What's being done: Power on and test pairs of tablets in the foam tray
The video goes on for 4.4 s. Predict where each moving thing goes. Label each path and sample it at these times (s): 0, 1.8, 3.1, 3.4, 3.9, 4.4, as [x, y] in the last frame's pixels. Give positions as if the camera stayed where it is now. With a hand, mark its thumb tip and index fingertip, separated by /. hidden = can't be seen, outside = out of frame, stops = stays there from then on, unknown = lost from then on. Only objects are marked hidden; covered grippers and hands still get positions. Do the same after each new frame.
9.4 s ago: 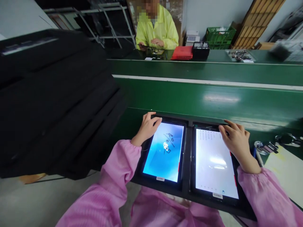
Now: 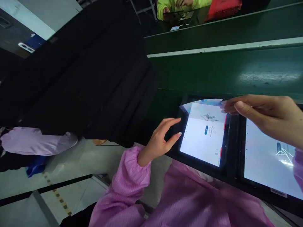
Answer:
clear screen film with handwriting: [204, 112] [203, 121] [205, 133] stops
left hand: [181, 134]/[185, 120] [208, 143]/[201, 142] [221, 141]/[226, 135] [207, 125]/[209, 121] [218, 143]/[223, 133] [210, 129]/[212, 125]
right hand: [235, 105]/[222, 109] [233, 123]/[220, 132] outside/[300, 141] [302, 157]/[284, 150] outside/[291, 145] outside/[291, 144]

